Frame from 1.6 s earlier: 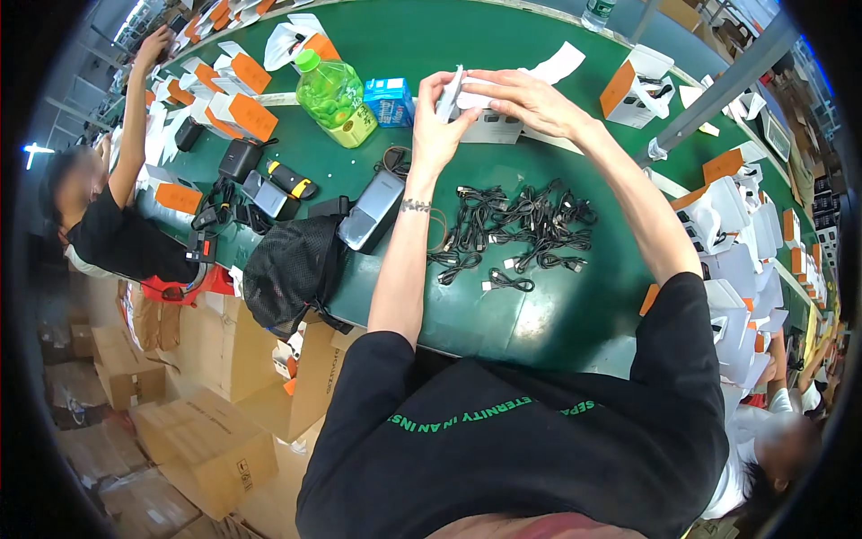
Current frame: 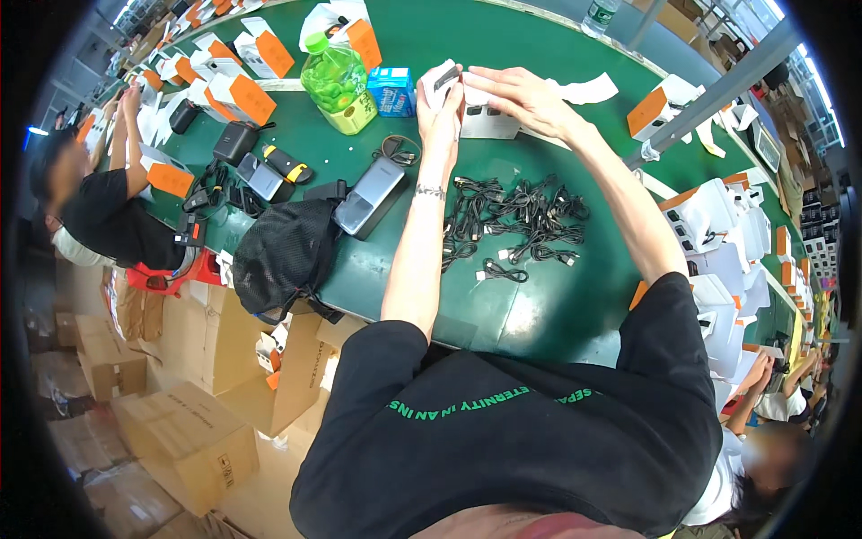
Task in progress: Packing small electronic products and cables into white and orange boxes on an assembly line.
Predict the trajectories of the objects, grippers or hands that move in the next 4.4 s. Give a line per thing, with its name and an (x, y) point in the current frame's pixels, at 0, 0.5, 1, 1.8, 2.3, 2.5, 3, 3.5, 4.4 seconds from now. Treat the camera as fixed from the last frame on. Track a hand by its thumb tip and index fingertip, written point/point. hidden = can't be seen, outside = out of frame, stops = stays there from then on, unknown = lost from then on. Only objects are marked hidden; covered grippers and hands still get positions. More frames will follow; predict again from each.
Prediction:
stack of white instruction leaflets: (440, 85) (442, 87) (451, 96) (445, 89) (447, 97) (448, 98) (454, 97) (450, 96) (407, 72)
left hand: (460, 87)/(442, 67) (471, 98)/(445, 69) (473, 101)/(457, 72) (470, 110)/(452, 68) (476, 116)/(454, 80) (478, 115)/(454, 80) (485, 115)/(460, 80) (481, 110)/(455, 75) (424, 59)/(404, 49)
right hand: (491, 103)/(468, 81) (490, 98)/(464, 80) (489, 107)/(465, 86) (488, 117)/(468, 95) (485, 106)/(465, 91) (479, 103)/(465, 90) (492, 102)/(476, 91) (479, 111)/(462, 85) (503, 111)/(491, 74)

